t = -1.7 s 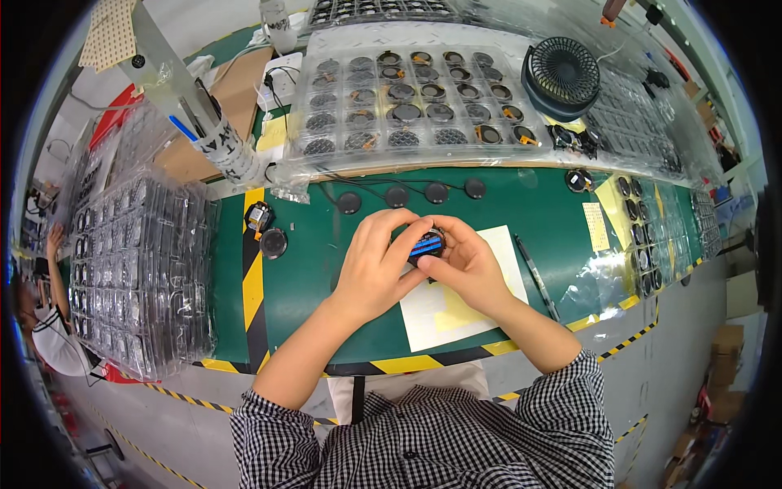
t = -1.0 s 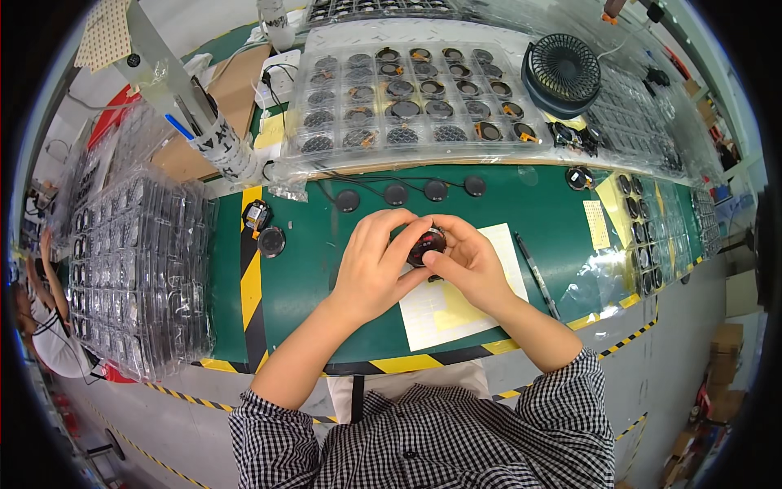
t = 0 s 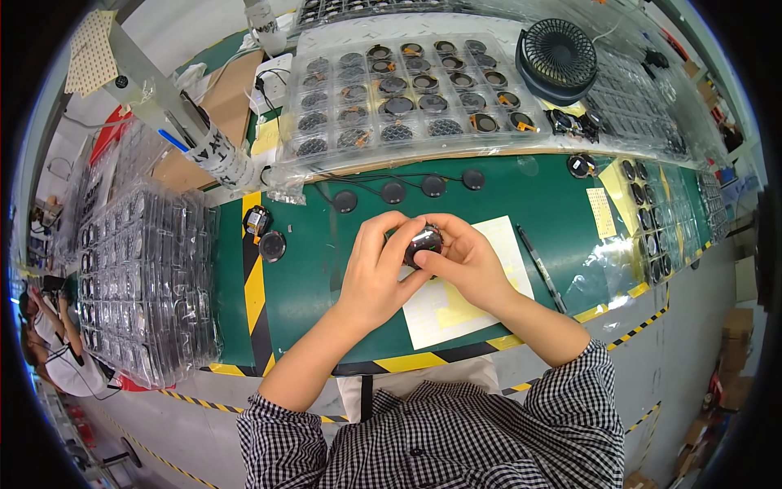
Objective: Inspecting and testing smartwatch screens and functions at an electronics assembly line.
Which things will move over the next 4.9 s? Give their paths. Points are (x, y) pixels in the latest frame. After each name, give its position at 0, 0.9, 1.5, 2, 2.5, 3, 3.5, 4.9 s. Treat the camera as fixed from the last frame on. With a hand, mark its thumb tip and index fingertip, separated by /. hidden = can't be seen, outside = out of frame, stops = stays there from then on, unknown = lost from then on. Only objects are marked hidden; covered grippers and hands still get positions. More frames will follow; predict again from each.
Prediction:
round black smartwatch: (423, 246) (424, 250) (420, 247) (461, 287) (515, 368) (441, 234) (448, 226) (427, 218)
left hand: (423, 264)/(420, 220) (429, 266)/(422, 223) (429, 264)/(417, 220) (423, 278)/(390, 208) (414, 256)/(367, 188) (405, 251)/(378, 191) (413, 256)/(389, 195) (417, 261)/(390, 194)
right hand: (419, 258)/(412, 221) (427, 253)/(414, 226) (429, 254)/(414, 220) (443, 293)/(442, 272) (513, 403)/(518, 389) (456, 226)/(430, 199) (468, 202)/(439, 198) (454, 218)/(420, 186)

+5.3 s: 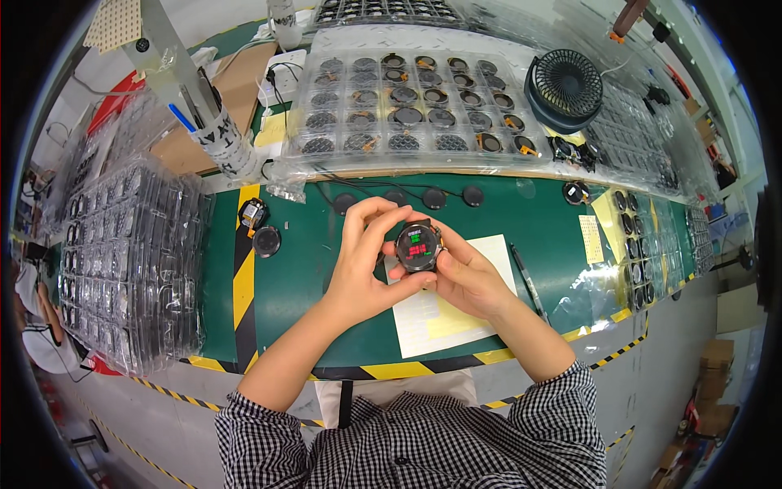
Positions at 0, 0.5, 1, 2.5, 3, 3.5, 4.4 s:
round black smartwatch: (418, 246) (425, 248) (416, 246) (425, 257) (467, 210) stops
left hand: (425, 277)/(409, 212) (428, 279)/(424, 225) (418, 267)/(414, 224) (422, 278)/(425, 234) (426, 284)/(420, 219) (424, 293)/(427, 243) (424, 292)/(428, 232)
right hand: (446, 249)/(407, 215) (443, 243)/(415, 217) (431, 255)/(429, 219) (454, 229)/(405, 240) (495, 195)/(452, 186) stops

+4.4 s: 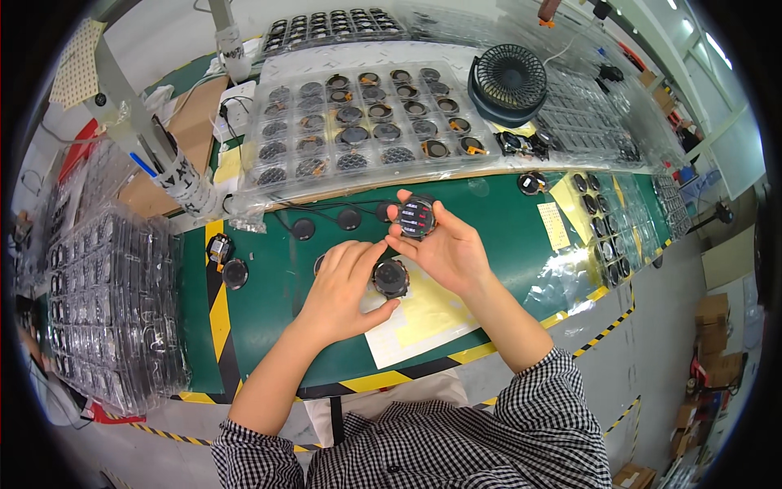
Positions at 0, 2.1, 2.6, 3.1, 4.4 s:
round black smartwatch: (415, 216) (417, 219) (417, 222) (413, 208) (397, 265)
right hand: (440, 199)/(403, 194) (436, 205)/(408, 194) (437, 205)/(407, 193) (435, 206)/(406, 183) (398, 301)/(382, 249)

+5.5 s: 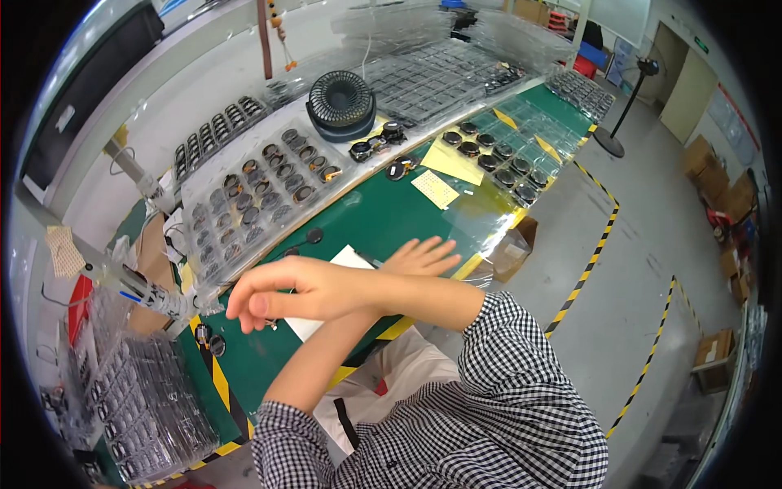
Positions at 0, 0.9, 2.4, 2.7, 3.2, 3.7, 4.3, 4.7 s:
round black smartwatch: hidden (302, 297) (310, 299) (372, 301) (495, 303) (538, 285) (506, 146) (476, 143)
round black smartwatch: (308, 301) (308, 301) (320, 303) (383, 305) (500, 308) (542, 296) (514, 152) (484, 147)
clear plastic tray cover: (415, 83) (415, 83) (415, 83) (415, 83) (415, 83) (421, 85) (420, 42) (413, 42)
left hand: (433, 285)/(451, 257) (487, 284)/(473, 250) (264, 284)/(251, 267) (277, 284)/(264, 265) (420, 192)/(415, 160) (421, 127)/(418, 118) (400, 51)/(394, 52) (393, 49)/(387, 49)
right hand: (252, 306)/(237, 316) (485, 232)/(481, 208) (326, 311)/(306, 302) (384, 318)/(358, 302) (495, 321)/(480, 297) (532, 305)/(525, 282) (506, 163)/(496, 144) (480, 157)/(468, 137)

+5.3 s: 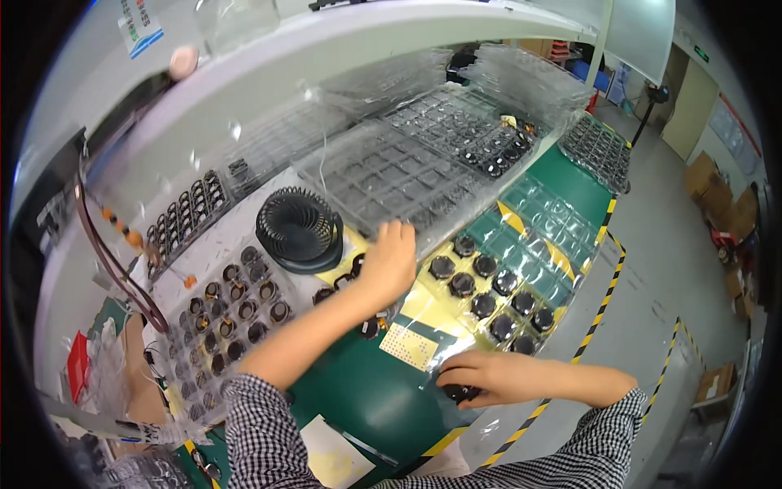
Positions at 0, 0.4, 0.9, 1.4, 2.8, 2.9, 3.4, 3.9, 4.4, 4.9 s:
round black smartwatch: (459, 390) (578, 341) (460, 189) hidden (352, 141) (351, 150) hidden hidden hidden hidden
round black smartwatch: (468, 392) (589, 341) (469, 191) hidden hidden hidden hidden hidden hidden hidden
transparent plastic film sheet: (470, 413) (470, 413) (470, 413) (470, 413) (470, 413) (470, 413) (470, 413) (448, 414) (435, 418) (428, 426)
left hand: (406, 250)/(405, 240) (447, 287)/(444, 275) (477, 329)/(474, 311) (483, 318)/(475, 306) (496, 301)/(485, 292) (496, 301)/(485, 293) (478, 323)/(457, 317) (474, 433)/(455, 457) (451, 445)/(449, 442) (441, 450)/(429, 456)
right hand: (466, 406)/(445, 382) (575, 365)/(560, 330) (463, 211)/(447, 184) (366, 147)/(365, 149) (352, 150)/(337, 137) (351, 153)/(337, 139) (425, 234)/(412, 233) (454, 374)/(431, 372) (436, 370)/(414, 366) (485, 400)/(460, 399)

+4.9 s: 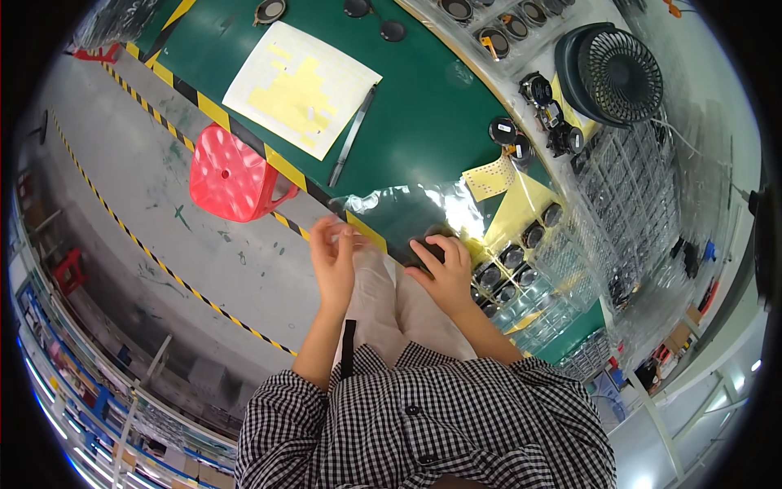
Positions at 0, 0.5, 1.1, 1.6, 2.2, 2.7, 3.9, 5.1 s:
transparent plastic film sheet: (393, 226) (422, 223) (443, 237) stops
left hand: (350, 232)/(340, 219) (401, 263)/(403, 244) (390, 269)/(396, 248) (389, 277)/(398, 255) (356, 318)/(352, 295) (364, 318)/(358, 294) (368, 316)/(360, 294) (539, 266)/(535, 239)
right hand: (412, 269)/(416, 245) (424, 263)/(419, 252) (425, 293)/(417, 286) (667, 159)/(662, 158) (646, 81)/(644, 82) (641, 80)/(643, 82) (651, 87)/(649, 75) (662, 140)/(659, 139)

